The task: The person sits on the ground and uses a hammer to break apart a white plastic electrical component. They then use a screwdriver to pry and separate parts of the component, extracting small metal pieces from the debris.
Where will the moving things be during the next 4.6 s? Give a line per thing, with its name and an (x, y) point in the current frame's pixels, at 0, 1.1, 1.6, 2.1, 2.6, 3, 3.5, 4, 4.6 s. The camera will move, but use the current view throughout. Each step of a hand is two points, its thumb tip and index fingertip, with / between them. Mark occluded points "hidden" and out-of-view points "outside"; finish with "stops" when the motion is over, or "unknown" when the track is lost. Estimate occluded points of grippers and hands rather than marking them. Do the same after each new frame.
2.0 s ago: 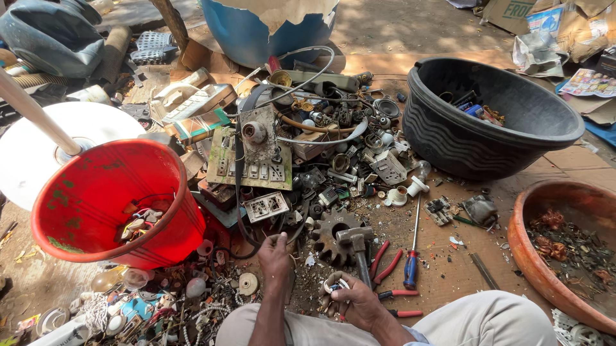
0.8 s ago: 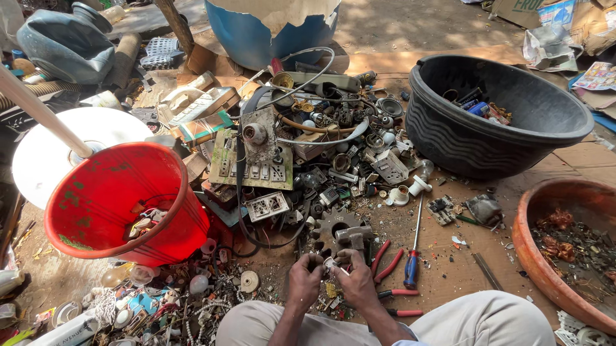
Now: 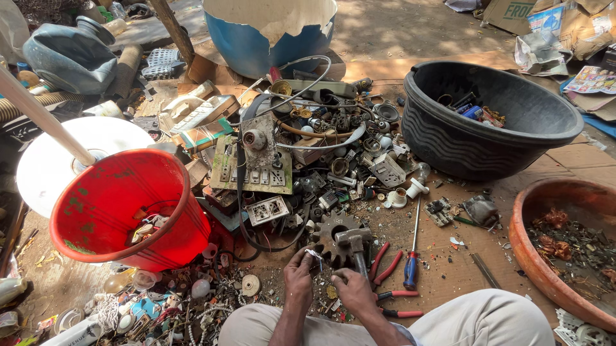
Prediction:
white plastic electrical component: (314, 256) (321, 259) (327, 275) (335, 282) (315, 281) (314, 276) (317, 275) (319, 273) (292, 270)
small green-handled screwdriver: hidden hidden hidden hidden hidden hidden (345, 285) (337, 286) (340, 268)
left hand: (309, 254)/(313, 248) (311, 253)/(319, 255) (328, 269)/(329, 277) (328, 277)/(333, 271) (308, 269)/(315, 264) (303, 266)/(317, 260) (308, 262)/(318, 261) (308, 261)/(317, 259) (279, 263)/(287, 259)
right hand: (332, 277)/(333, 274) (345, 266)/(342, 255) (336, 290)/(339, 257) (338, 291)/(342, 283) (379, 261)/(376, 256) (377, 253)/(379, 260) (345, 292)/(340, 289) (335, 290)/(331, 293) (338, 260)/(338, 267)

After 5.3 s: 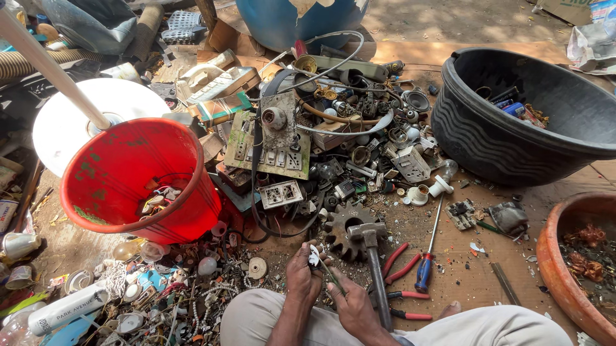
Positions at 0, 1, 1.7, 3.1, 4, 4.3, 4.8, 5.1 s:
white plastic electrical component: (314, 257) (316, 259) (317, 258) (318, 259) (322, 261) (328, 264) (329, 258) (337, 255)
small green-handled screwdriver: (333, 278) (334, 280) (333, 271) (333, 273) (343, 270) (346, 265) (351, 263) (348, 269)
left hand: (302, 244)/(313, 242) (307, 246)/(317, 246) (306, 245)/(317, 244) (309, 248)/(319, 247) (314, 248)/(323, 246) (322, 249)/(332, 250) (332, 254)/(331, 247) (333, 256)/(335, 247)
right hand: (330, 284)/(333, 267) (334, 281)/(331, 268) (335, 275)/(326, 275) (335, 277)/(334, 272) (337, 272)/(343, 268) (336, 266)/(339, 257) (335, 266)/(338, 267) (331, 270)/(335, 272)

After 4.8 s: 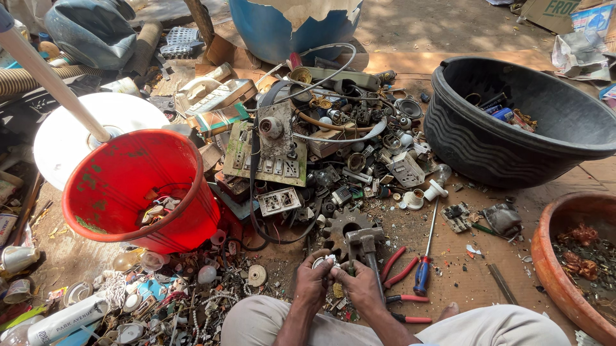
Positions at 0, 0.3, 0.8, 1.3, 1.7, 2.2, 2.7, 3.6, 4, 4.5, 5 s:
white plastic electrical component: (327, 262) (336, 259) (318, 252) stops
small green-handled screwdriver: (349, 267) (346, 273) (334, 275) (333, 276) (333, 276) (332, 277) (334, 281) (329, 274) (330, 276) (332, 276) (337, 277)
left hand: (330, 258)/(329, 252) (331, 260)/(333, 252) (312, 254)/(315, 247) stops
right hand: (334, 271)/(336, 272) (329, 274)/(334, 276) (337, 279)/(329, 280) (335, 280)/(331, 275) (335, 280)/(331, 274) (334, 280)/(329, 274) (331, 282)/(331, 271) (334, 285)/(331, 270) (331, 281)/(329, 288) (333, 282)/(335, 288) (333, 286)/(343, 284)

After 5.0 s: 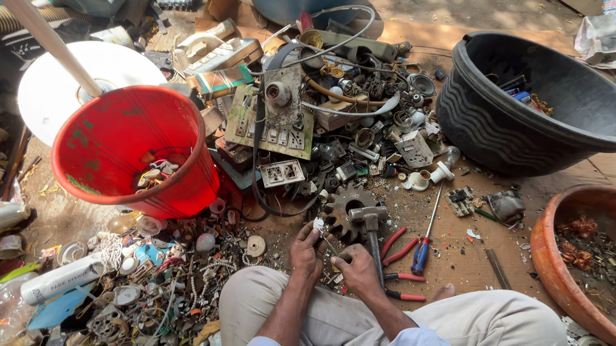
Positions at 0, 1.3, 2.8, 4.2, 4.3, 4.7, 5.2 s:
white plastic electrical component: (319, 226) (331, 232) stops
small green-handled screwdriver: (338, 253) (352, 241) (367, 236) (344, 244) stops
left hand: (314, 230)/(314, 223) (328, 236)/(328, 230) (330, 232)/(338, 229) (323, 228)/(333, 225) (324, 228)/(334, 225) (322, 228)/(332, 226) (331, 233)/(338, 229)
right hand: (333, 261)/(342, 260) (338, 244)/(335, 247) (352, 238)/(352, 230) (346, 247)/(337, 251) (346, 248)/(336, 250) (347, 247)/(336, 250) (346, 252)/(346, 241)

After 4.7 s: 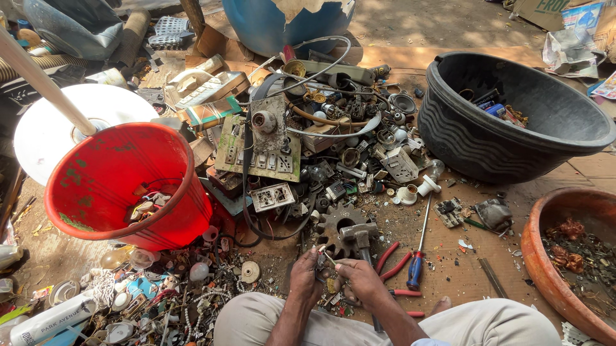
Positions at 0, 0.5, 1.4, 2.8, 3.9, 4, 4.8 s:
white plastic electrical component: (321, 258) (324, 255) (322, 253) (322, 251) (329, 270) stops
left hand: (313, 249)/(323, 246) (322, 253)/(330, 249) (318, 249)/(326, 246) (319, 249)/(326, 246) (328, 257)/(336, 260) (327, 255)/(336, 260) (325, 256)/(332, 263)
right hand: (338, 266)/(328, 270) (338, 271)/(338, 260) (337, 270)/(346, 260) (343, 266)/(346, 258) (335, 265)/(335, 262) stops

